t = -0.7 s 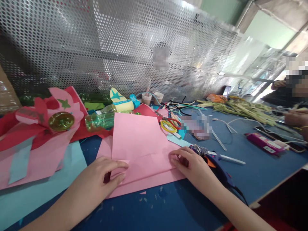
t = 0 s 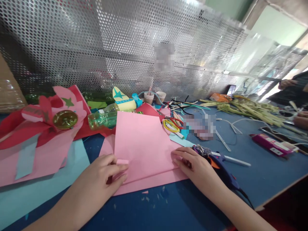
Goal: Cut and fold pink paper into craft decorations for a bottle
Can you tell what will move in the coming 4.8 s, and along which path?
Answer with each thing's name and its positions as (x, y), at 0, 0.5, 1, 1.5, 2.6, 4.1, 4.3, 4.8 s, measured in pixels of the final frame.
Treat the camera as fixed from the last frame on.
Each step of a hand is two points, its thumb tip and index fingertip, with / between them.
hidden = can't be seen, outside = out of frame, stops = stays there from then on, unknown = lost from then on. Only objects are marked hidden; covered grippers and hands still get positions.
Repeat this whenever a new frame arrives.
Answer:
left hand: (127, 172)/(130, 171) (123, 174)/(131, 171) (126, 191)/(148, 182) (143, 195)/(146, 181) (143, 198)/(146, 182) (145, 208)/(144, 185) (145, 210)/(145, 186) (144, 204)/(145, 184)
right hand: (176, 159)/(170, 157) (175, 158)/(174, 157) (176, 159)/(174, 157) (177, 160)/(173, 159) (163, 194)/(154, 178) (162, 194)/(149, 180) (162, 194)/(149, 179) (168, 181)/(161, 182)

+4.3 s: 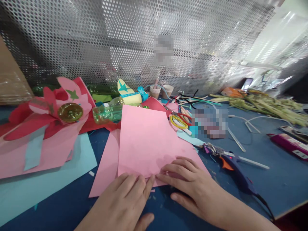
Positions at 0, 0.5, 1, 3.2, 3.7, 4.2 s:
small pink paper sheet: (148, 142) (149, 143) (150, 144) (161, 110) (148, 95) (133, 104)
scissors with red and yellow handles: (180, 119) (180, 119) (180, 119) (180, 119) (180, 119) (178, 111)
left hand: (151, 209)/(152, 184) (151, 203)/(152, 182) (149, 199)/(146, 184) unknown
right hand: (170, 194)/(156, 177) (177, 181)/(168, 181) (191, 168)/(188, 179) (206, 115)/(205, 114) (186, 88)/(184, 88) (177, 112)/(175, 111)

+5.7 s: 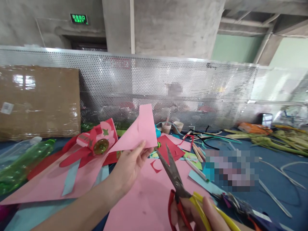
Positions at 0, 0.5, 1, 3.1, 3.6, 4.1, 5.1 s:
small pink paper sheet: (140, 133) (141, 136) (142, 146) (173, 135) (189, 133) (176, 131) (163, 137)
scissors with red and yellow handles: hidden hidden (185, 177) (225, 149) (243, 134) hidden (220, 155)
left hand: (147, 140)/(144, 133) (151, 147)/(150, 146) (173, 192)/(173, 209) (154, 119)/(170, 118) (161, 129)/(159, 117) (149, 121)/(159, 122) (152, 135)/(150, 130)

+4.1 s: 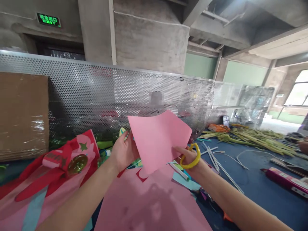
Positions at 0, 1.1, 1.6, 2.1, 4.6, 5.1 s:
small pink paper sheet: (159, 139) (148, 145) (146, 145) (149, 145) (147, 141) (147, 140)
scissors with red and yellow handles: hidden (195, 156) (166, 195) (169, 187) hidden (175, 186)
left hand: (133, 132)/(143, 132) (137, 145)/(135, 140) (138, 139)/(139, 133) (144, 139)/(144, 133) (146, 134)/(145, 127) (148, 135)/(145, 128)

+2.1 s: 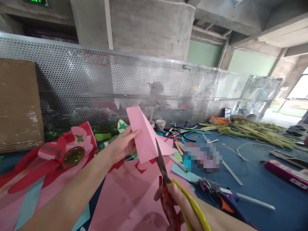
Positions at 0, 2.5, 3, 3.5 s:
scissors with red and yellow handles: (167, 180) hidden (174, 179) (171, 177)
left hand: (142, 131)/(142, 125) (143, 126)/(142, 118) (145, 127)/(143, 120) (153, 137)/(152, 134)

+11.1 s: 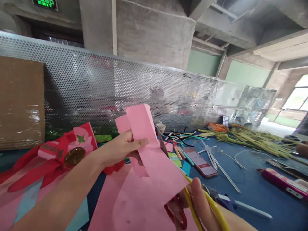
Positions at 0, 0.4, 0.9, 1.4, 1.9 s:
small pink paper sheet: (147, 144) (143, 145) (146, 148) (150, 154) (149, 151)
scissors with red and yellow handles: (177, 180) (171, 174) (172, 174) (177, 172) (178, 168)
left hand: (153, 140)/(152, 142) (153, 137)/(151, 133) (152, 133)/(152, 137) (154, 142)/(154, 143) (151, 132)/(151, 137)
right hand: (198, 178)/(172, 209) (183, 173)/(164, 198) (183, 172)/(159, 195) (185, 176)/(176, 204) (184, 169)/(181, 202)

